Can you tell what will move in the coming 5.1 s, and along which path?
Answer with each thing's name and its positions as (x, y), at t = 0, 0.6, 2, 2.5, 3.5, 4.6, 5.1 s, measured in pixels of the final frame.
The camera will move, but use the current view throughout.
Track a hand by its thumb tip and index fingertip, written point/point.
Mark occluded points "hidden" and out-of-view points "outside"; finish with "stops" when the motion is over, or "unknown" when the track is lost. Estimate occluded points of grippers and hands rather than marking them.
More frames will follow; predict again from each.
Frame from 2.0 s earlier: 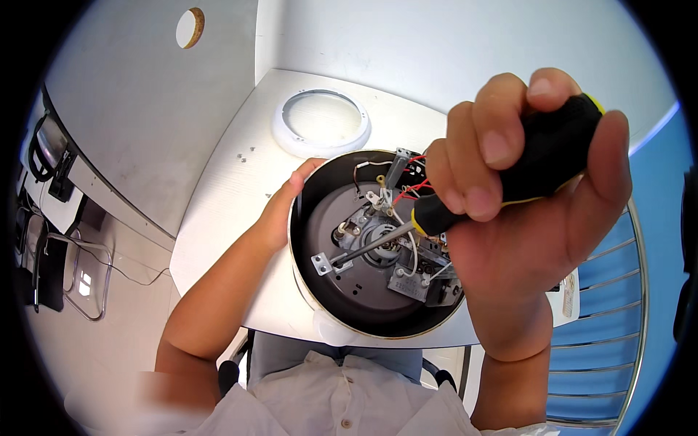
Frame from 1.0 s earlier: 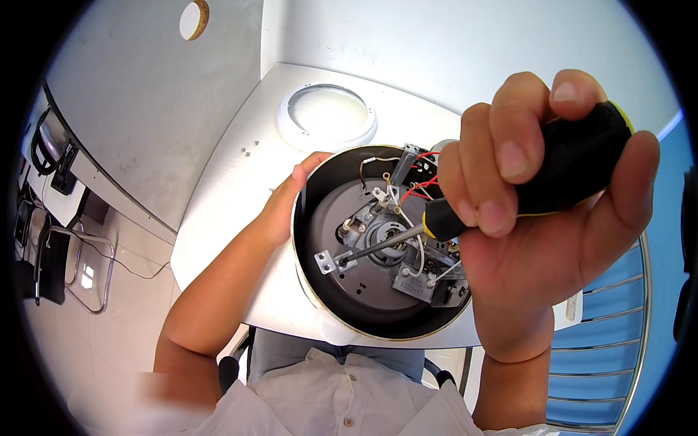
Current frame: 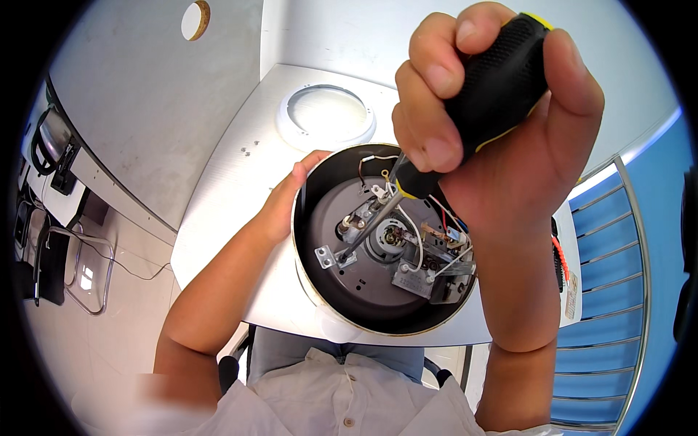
black and yellow screwdriver: (449, 142) (439, 142) (447, 170) (421, 154) (412, 148) (422, 152) (441, 174)
left hand: (294, 154)/(347, 162) (293, 156)/(347, 159) (305, 179)/(347, 147) stops
right hand: (580, 50)/(466, 3) (601, 75)/(507, 25) (626, 105)/(484, 29) (571, 71)/(420, 22) (590, 110)/(437, 19) (589, 98)/(452, 26) (586, 133)/(448, 60)

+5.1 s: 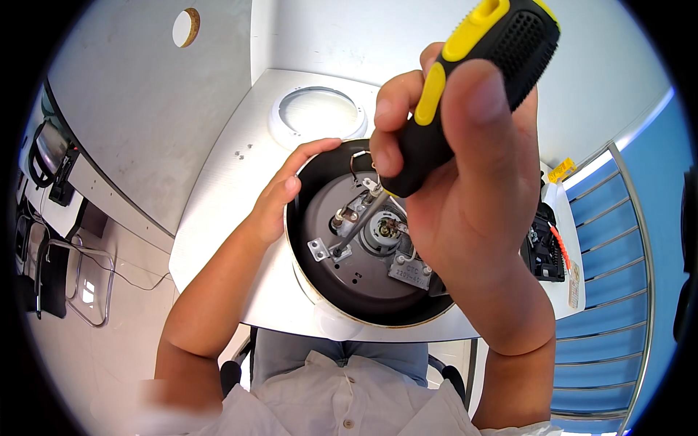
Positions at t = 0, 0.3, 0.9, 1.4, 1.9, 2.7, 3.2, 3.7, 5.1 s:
black and yellow screwdriver: (428, 142) (414, 126) (411, 126) (408, 128) (418, 123) (413, 119) (415, 127) (448, 144) (616, 216)
small dark screw: (337, 253) (336, 255) (325, 259) (321, 256) (331, 245) (334, 245) (334, 248) (332, 255) (492, 224)
left hand: (298, 173)/(339, 145) (296, 172)/(339, 143) (296, 171)/(341, 144) (298, 173)/(342, 146) (309, 257)/(318, 229) (322, 261)/(326, 248) (322, 261)/(327, 246) (323, 260)/(326, 247) (236, 216)/(273, 155)
right hand: (560, 84)/(427, 39) (588, 84)/(448, 12) (562, 80)/outside (537, 52)/(439, 3) (464, 84)/outside (534, 63)/(449, 5) (587, 75)/(446, 5) (542, 73)/(489, 9) (680, 222)/(672, 196)

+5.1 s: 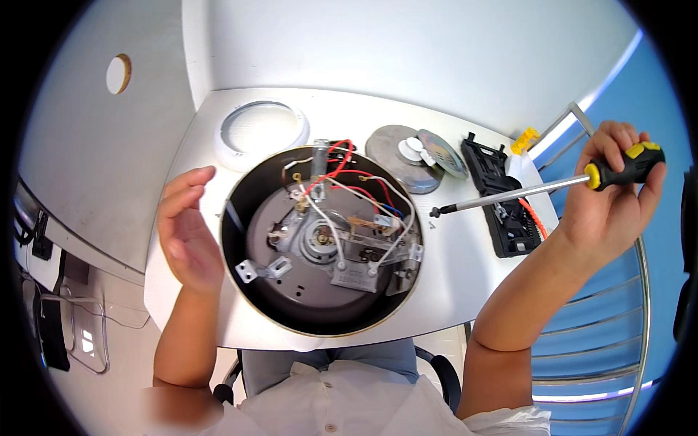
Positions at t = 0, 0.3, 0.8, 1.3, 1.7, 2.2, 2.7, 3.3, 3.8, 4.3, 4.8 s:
black and yellow screwdriver: (578, 180) (539, 211) (454, 194) (463, 199) (454, 193) (464, 183) (471, 181) (471, 190) (471, 193) (477, 186) (518, 185)
small dark screw: (434, 213) (441, 230) (394, 219) (434, 217) (433, 199) (415, 185) (424, 182) (428, 202) (417, 218) (419, 197) hidden
left hand: (174, 251)/(199, 187) (171, 214)/(185, 174) (170, 177)/(177, 158) (172, 178)/(179, 156) (165, 177)/(172, 157) (123, 297)/(117, 251) (209, 418)/(205, 382) (448, 298)/(448, 264) (421, 246)/(403, 213) (427, 251)/(404, 214) (152, 426)/(207, 416)
right hand: (658, 174)/(643, 147) (601, 194)/(594, 182) (490, 170)/(489, 174) (485, 198)/(484, 166) (468, 205)/(470, 173) (497, 189)/(501, 167) (505, 191)/(509, 168) (506, 193)/(506, 165) (511, 186)/(510, 163) (517, 186)/(518, 168) (580, 179)/(574, 162)

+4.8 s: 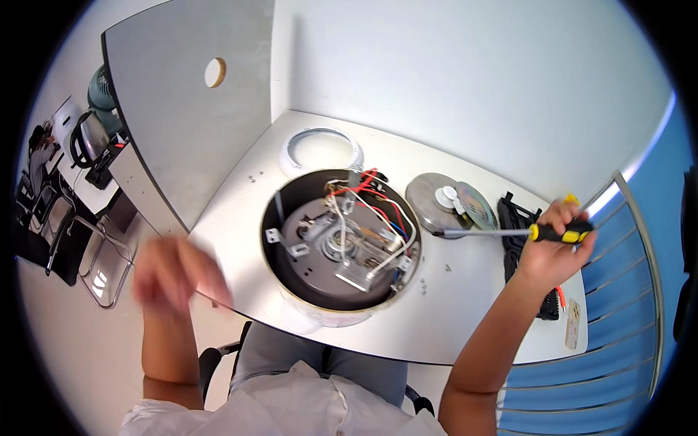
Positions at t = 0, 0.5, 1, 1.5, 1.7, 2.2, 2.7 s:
black and yellow screwdriver: (526, 232) (461, 112) (387, 135) (389, 140) (387, 136) (361, 124) (365, 131)
left hand: (141, 297)/(188, 312) (300, 164)/(338, 169) (296, 164)/(340, 179) (295, 165)/(339, 177) stops
right hand: (588, 229)/(582, 211) (554, 65)/(524, 33) (442, 60)/(416, 47) (444, 68)/(420, 55) (439, 62)/(412, 50) (408, 45)/(376, 53) (404, 30)/(381, 34)

